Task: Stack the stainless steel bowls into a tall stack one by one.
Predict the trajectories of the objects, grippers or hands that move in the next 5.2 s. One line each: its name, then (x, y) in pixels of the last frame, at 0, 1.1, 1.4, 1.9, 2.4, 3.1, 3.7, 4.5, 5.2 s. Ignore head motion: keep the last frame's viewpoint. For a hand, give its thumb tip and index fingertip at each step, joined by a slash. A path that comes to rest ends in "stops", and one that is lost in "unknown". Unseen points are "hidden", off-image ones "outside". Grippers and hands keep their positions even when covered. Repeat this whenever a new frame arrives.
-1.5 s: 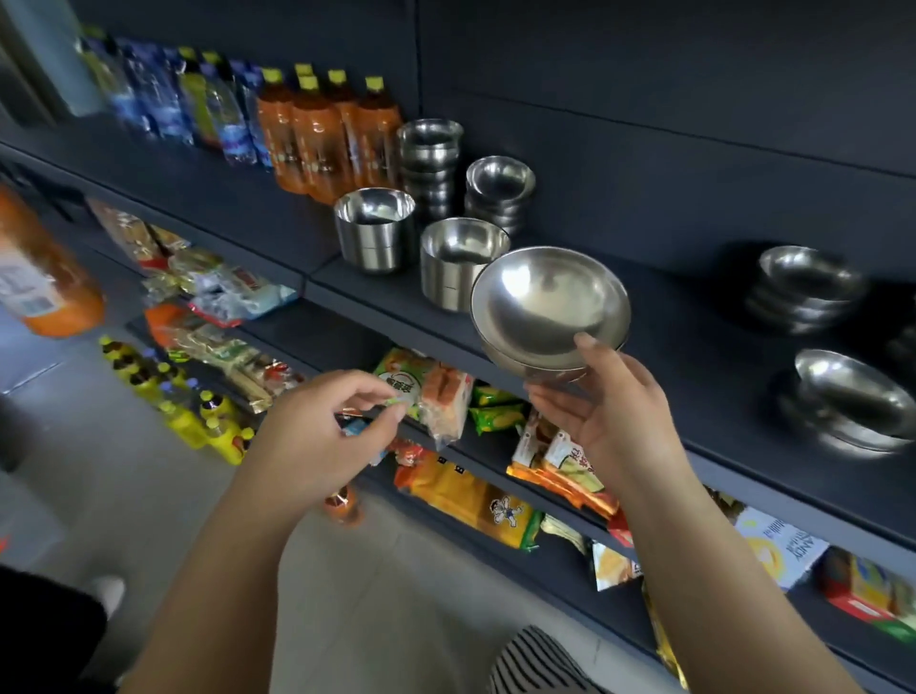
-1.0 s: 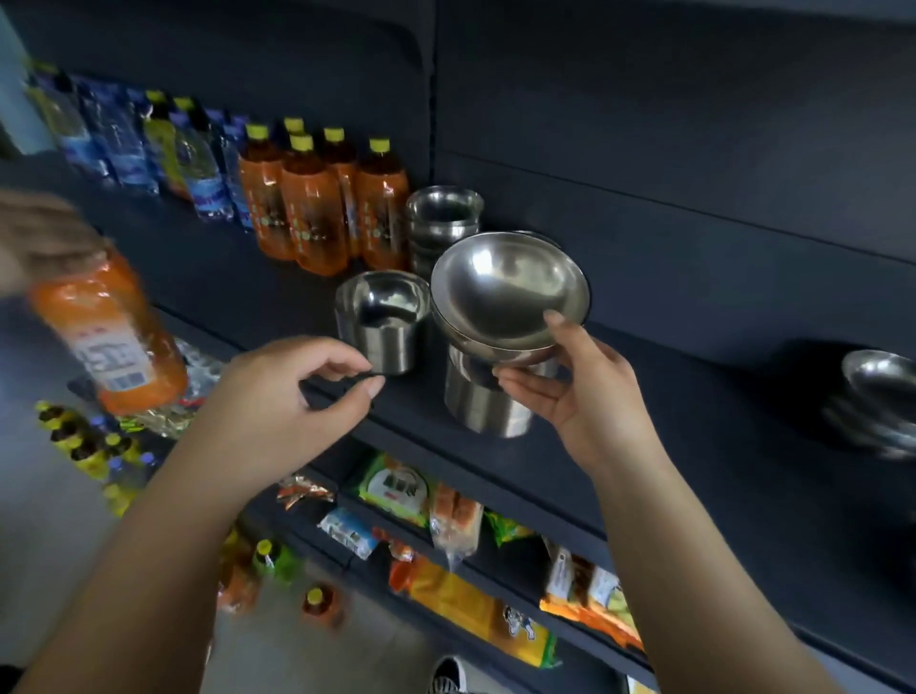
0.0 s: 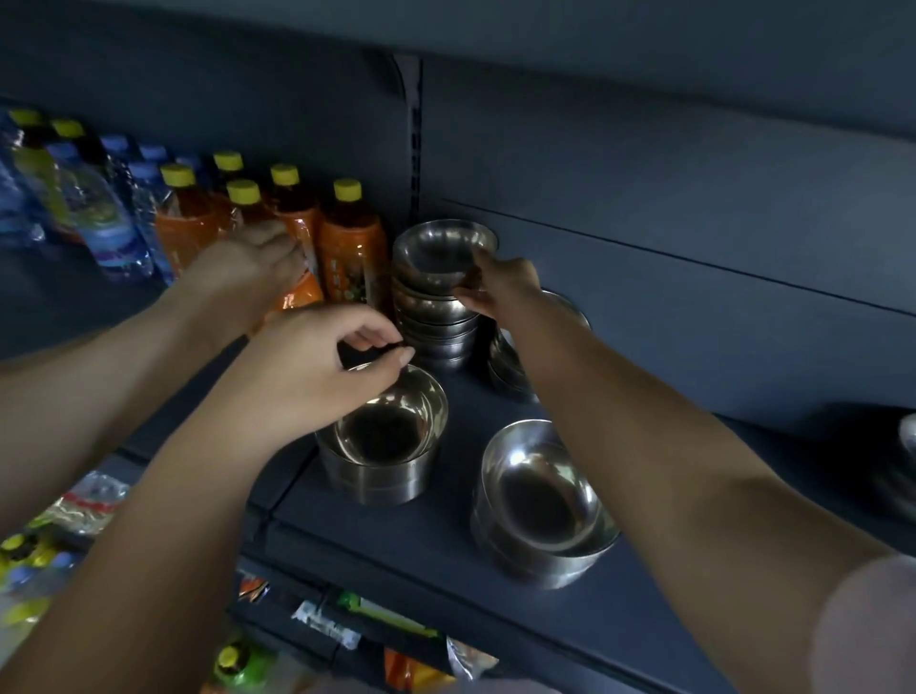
short stack of rounded steel bowls: (444, 262) (444, 285) stops
stack of two rounded steel bowls: outside outside outside outside outside outside outside (536, 442) (446, 222)
left hand: (411, 352)/(410, 339) (885, 583)/(845, 566) outside outside outside outside outside (474, 430)/(470, 396) (416, 210)/(397, 230)
right hand: (469, 246)/(471, 275) (892, 489)/(894, 518) outside outside outside outside outside (538, 490)/(567, 361) (446, 263)/(459, 225)

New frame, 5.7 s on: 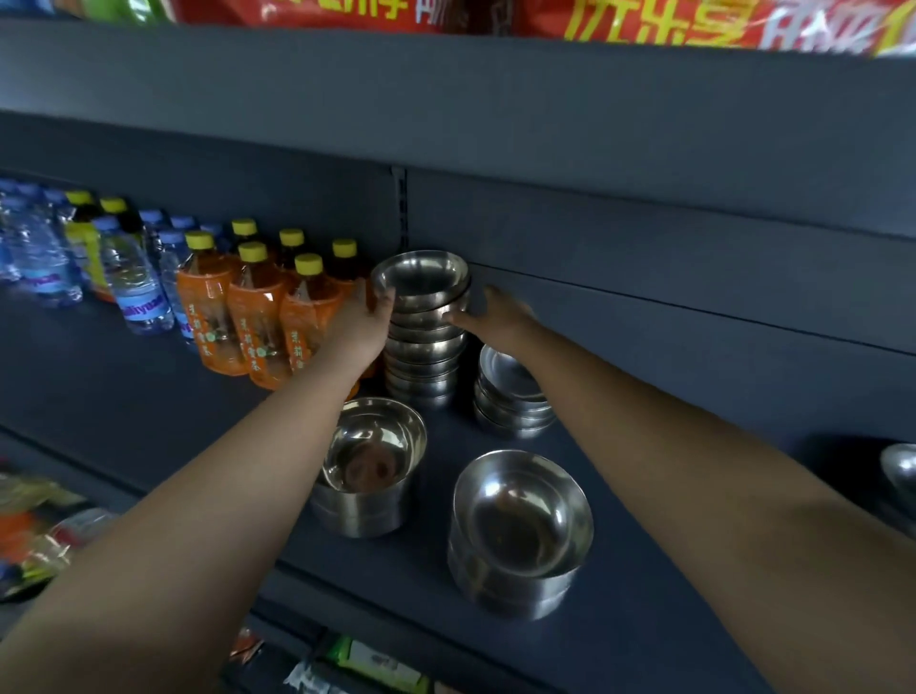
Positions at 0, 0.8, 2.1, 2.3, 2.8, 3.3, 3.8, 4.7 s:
stack of two straight-sided steel bowls: outside outside outside outside outside outside hidden (372, 590)
left hand: (393, 281)/(368, 277) outside outside outside outside outside unknown
right hand: (439, 314)/(467, 295) outside outside outside outside outside unknown

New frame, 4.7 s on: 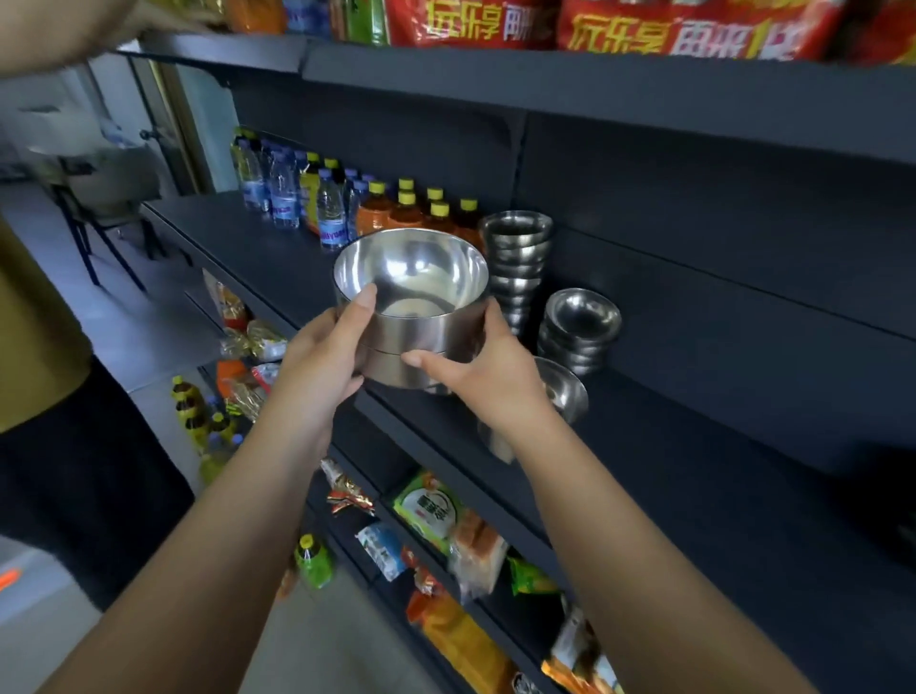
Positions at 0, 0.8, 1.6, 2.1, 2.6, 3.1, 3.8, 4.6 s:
stack of two straight-sided steel bowls: (411, 303) (444, 271) (444, 297) stops
left hand: (368, 284)/(371, 307) (404, 251)/(413, 251) (410, 281)/(425, 283) (400, 286)/(416, 280) (449, 309)/(457, 327) outside outside (880, 513)/(831, 533)
right hand: (400, 351)/(466, 295) (419, 293)/(490, 281) (412, 319)/(486, 316) (422, 326)/(474, 326) (506, 378)/(523, 393) outside outside outside

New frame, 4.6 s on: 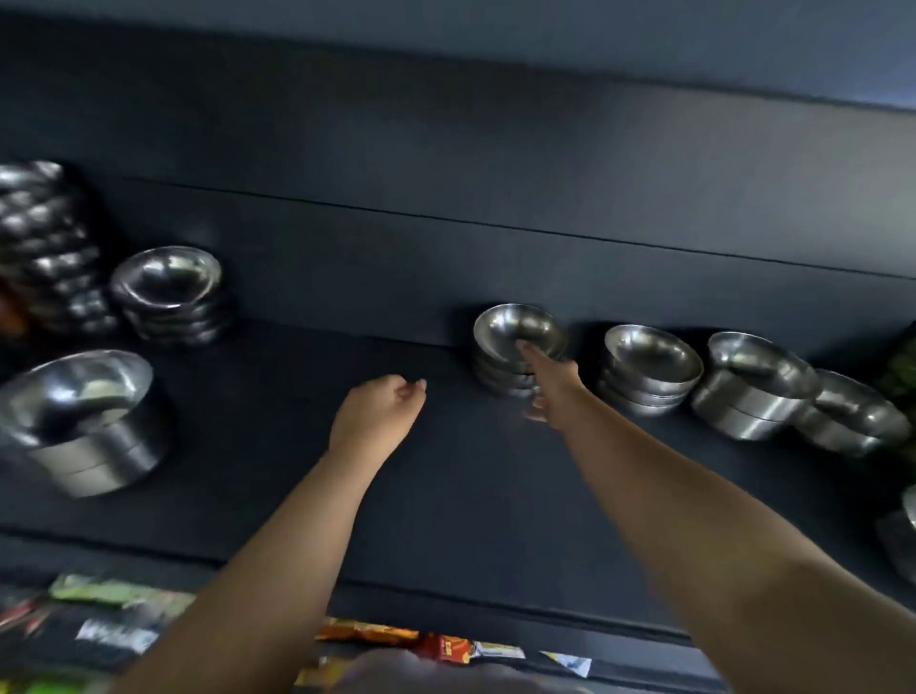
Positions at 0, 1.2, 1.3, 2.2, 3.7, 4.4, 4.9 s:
stack of three rounded steel bowls: (517, 346) (392, 419) (379, 421) outside outside outside outside
left hand: (420, 374)/(405, 405) (356, 413)/(355, 410) (341, 420)/(338, 413) outside outside outside outside
right hand: (511, 339)/(537, 367) (399, 463)/(410, 397) (387, 466)/(399, 397) outside/(5, 403) outside outside/(34, 121) outside

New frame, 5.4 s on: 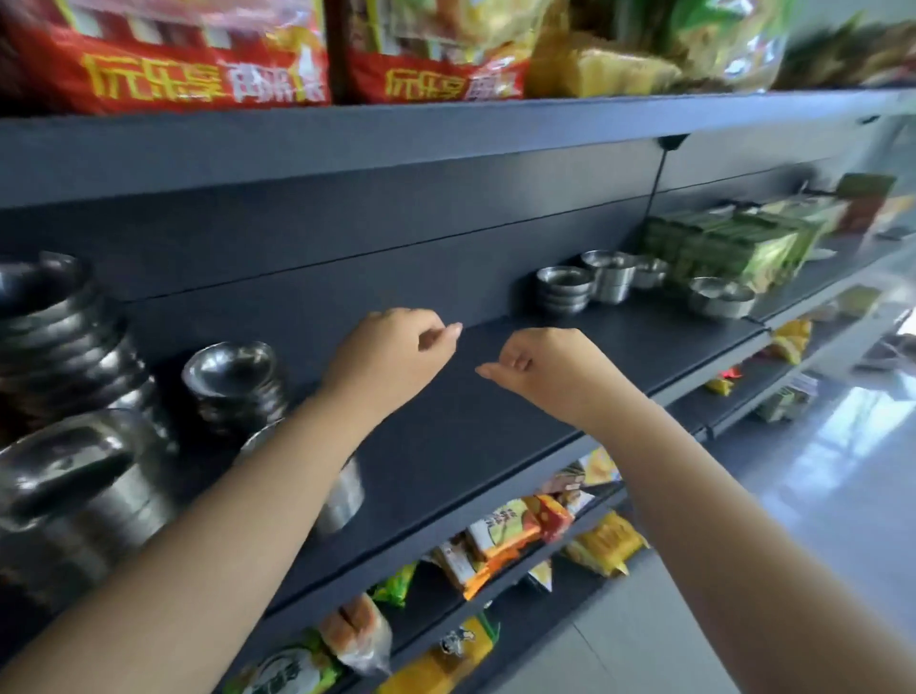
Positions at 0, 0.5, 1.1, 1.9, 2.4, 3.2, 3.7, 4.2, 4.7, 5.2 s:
stack of three small steel bowls: (565, 289) (565, 289) (565, 289) (565, 289) (568, 286) (523, 354) (489, 392) (475, 385) (401, 330) (259, 307)
left hand: (454, 315)/(435, 343) (734, 416)/(717, 425) (705, 351)/(703, 360) (593, 293)/(593, 304) (588, 277)/(561, 290) (553, 349)/(518, 365) (508, 394)/(480, 416) (467, 388)/(442, 400) (376, 336)/(356, 339) (209, 311)/(192, 324)
right hand: (474, 365)/(500, 375) (777, 432)/(805, 444) (777, 355)/(795, 366) (616, 286)/(632, 295) (585, 275)/(580, 292) (543, 343)/(528, 348) (523, 390)/(487, 363) (502, 408)/(470, 361) (427, 362)/(397, 302) (280, 339)/(266, 278)

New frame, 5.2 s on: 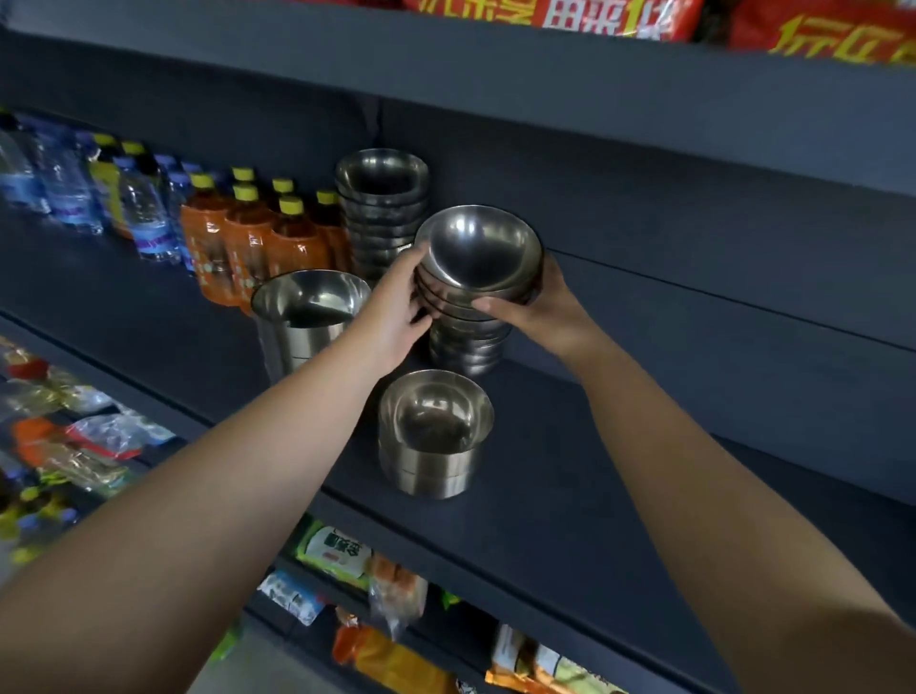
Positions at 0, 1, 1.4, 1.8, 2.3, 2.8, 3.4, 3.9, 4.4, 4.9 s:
stack of three small steel bowls: (478, 265) (481, 289) stops
left hand: (428, 243)/(428, 249) (456, 264)/(466, 289) (454, 243)/(441, 259) (478, 267)/(482, 258) (621, 389)/(598, 404) outside outside outside outside outside
right hand: (471, 302)/(514, 245) (463, 311)/(502, 291) (481, 297)/(516, 284) (515, 312)/(537, 303) (622, 454)/(642, 482) outside outside outside outside outside

